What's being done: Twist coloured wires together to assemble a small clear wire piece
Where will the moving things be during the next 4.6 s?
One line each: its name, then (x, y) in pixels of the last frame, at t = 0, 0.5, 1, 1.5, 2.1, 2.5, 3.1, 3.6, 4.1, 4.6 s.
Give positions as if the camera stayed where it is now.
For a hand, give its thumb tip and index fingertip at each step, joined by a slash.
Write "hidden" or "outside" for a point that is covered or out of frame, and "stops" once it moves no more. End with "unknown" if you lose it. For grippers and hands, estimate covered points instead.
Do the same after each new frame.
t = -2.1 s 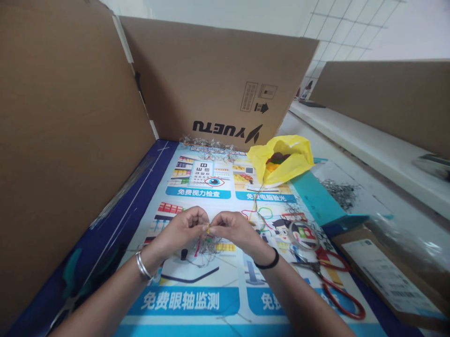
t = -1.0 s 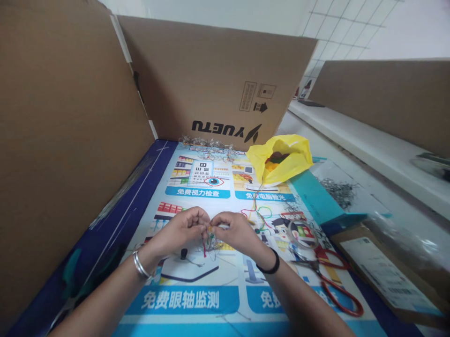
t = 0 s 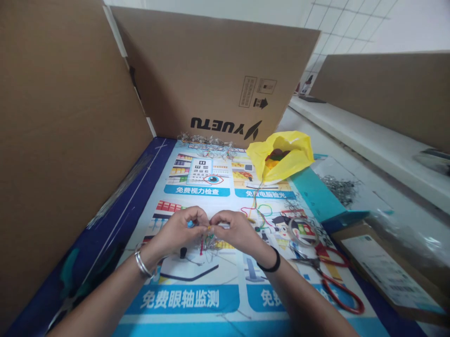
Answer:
small clear and silver wire bundle: (206, 244) (207, 243) (206, 244) (209, 241) (209, 242) (210, 242) (211, 241) (208, 243) (208, 235) (209, 234)
left hand: (208, 228)/(206, 227) (205, 227)/(204, 227) (207, 228)/(206, 227) (202, 230)/(205, 229) (203, 232)/(206, 232) (206, 234)/(206, 235) (205, 234)/(208, 237) (205, 232)/(207, 234) stops
right hand: (213, 228)/(210, 229) (212, 227)/(208, 224) (215, 231)/(208, 238) (221, 230)/(219, 239) (213, 244)/(219, 239) (218, 235)/(219, 239) (214, 242)/(215, 236) (215, 239)/(212, 238) (212, 239)/(207, 236) (216, 234)/(213, 237)

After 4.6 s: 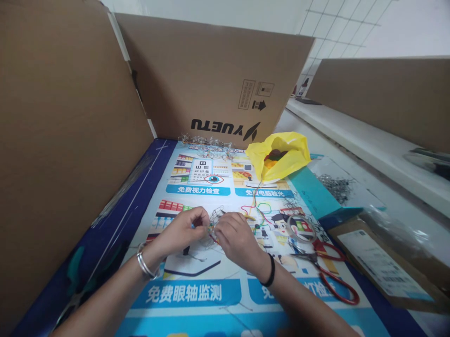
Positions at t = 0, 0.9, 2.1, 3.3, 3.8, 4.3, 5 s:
small clear and silver wire bundle: (212, 230) (212, 240) (213, 237) (209, 244) (212, 239) (213, 239) (208, 242)
left hand: (204, 229)/(208, 229) (209, 231)/(213, 231) (213, 226)/(216, 228) (215, 227)/(216, 230) (213, 224)/(215, 226) stops

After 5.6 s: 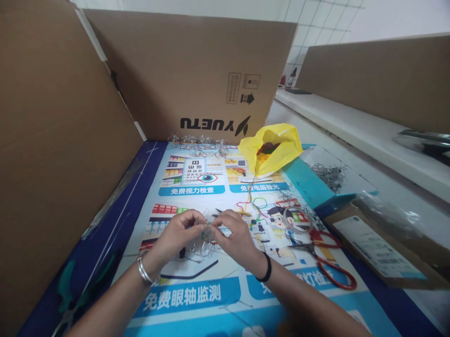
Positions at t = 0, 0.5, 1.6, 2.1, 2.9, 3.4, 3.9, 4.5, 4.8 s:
short strand of red, green and yellow wires: (207, 233) (208, 234) (208, 234) (210, 236) (210, 238) stops
left hand: (207, 226)/(204, 225) (203, 229)/(204, 231) (207, 228)/(203, 230) (207, 231)/(204, 232) (206, 232)/(205, 234) (204, 233)/(204, 234) (205, 233)/(205, 235) (206, 233)/(204, 233) (204, 232)/(205, 231)

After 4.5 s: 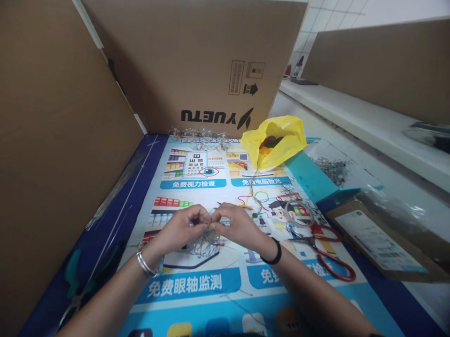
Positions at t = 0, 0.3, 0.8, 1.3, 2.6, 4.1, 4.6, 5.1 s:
small clear and silver wire bundle: (205, 242) (204, 241) (204, 240) (204, 241) (204, 242) (205, 232) (202, 229) (186, 237)
short strand of red, green and yellow wires: (210, 235) (210, 233) (210, 231) (211, 232) (210, 229) hidden hidden (194, 237)
left hand: (208, 225)/(206, 226) (206, 225)/(207, 224) (208, 225)/(207, 223) (209, 224)/(206, 223) (207, 223)/(204, 222) (204, 220)/(207, 224) (200, 218)/(203, 219) (187, 202)/(185, 203)
right hand: (214, 226)/(213, 227) (214, 224)/(213, 226) (214, 224)/(213, 225) (214, 224)/(213, 226) (214, 223)/(210, 224) (209, 232)/(209, 229) (205, 229)/(206, 226) (201, 238)/(202, 241)

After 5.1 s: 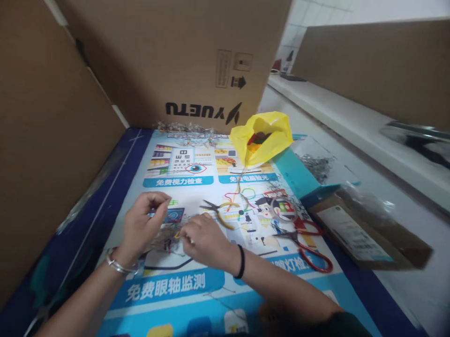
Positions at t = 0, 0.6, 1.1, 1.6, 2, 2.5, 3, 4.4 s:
small clear and silver wire bundle: (167, 238) (168, 235) (176, 229) (182, 229) (189, 218) (197, 218) stops
short strand of red, green and yellow wires: (177, 237) (239, 213) (242, 211) (243, 214) (241, 206) (248, 225) (241, 249) hidden
left hand: (166, 202)/(164, 203) (159, 223)/(165, 223) (166, 228)/(173, 224) (171, 226)/(172, 225) (169, 220)/(177, 219) (176, 222)/(186, 219) (176, 222)/(183, 217) (184, 226)/(192, 223)
right hand: (183, 238)/(184, 241) (248, 212)/(244, 213) (250, 207)/(251, 213) (249, 212)/(248, 213) (245, 210)/(243, 214) (239, 206)/(240, 207) (244, 204)/(239, 203) (207, 218)/(205, 221)

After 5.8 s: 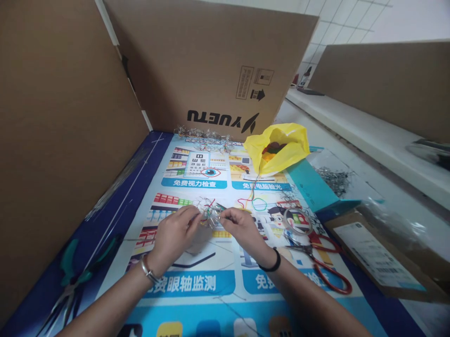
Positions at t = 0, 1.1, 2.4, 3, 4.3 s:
small clear and silver wire bundle: (210, 215) (208, 215) (210, 217) (211, 217) (210, 225)
left hand: (199, 217)/(200, 214) (196, 214)/(195, 219) (199, 220)/(200, 222) (201, 222)/(202, 224) (205, 229)/(209, 226)
right hand: (221, 220)/(220, 221) (230, 216)/(225, 214) (223, 220)/(231, 229) (220, 224)/(229, 230) (218, 237)/(207, 225)

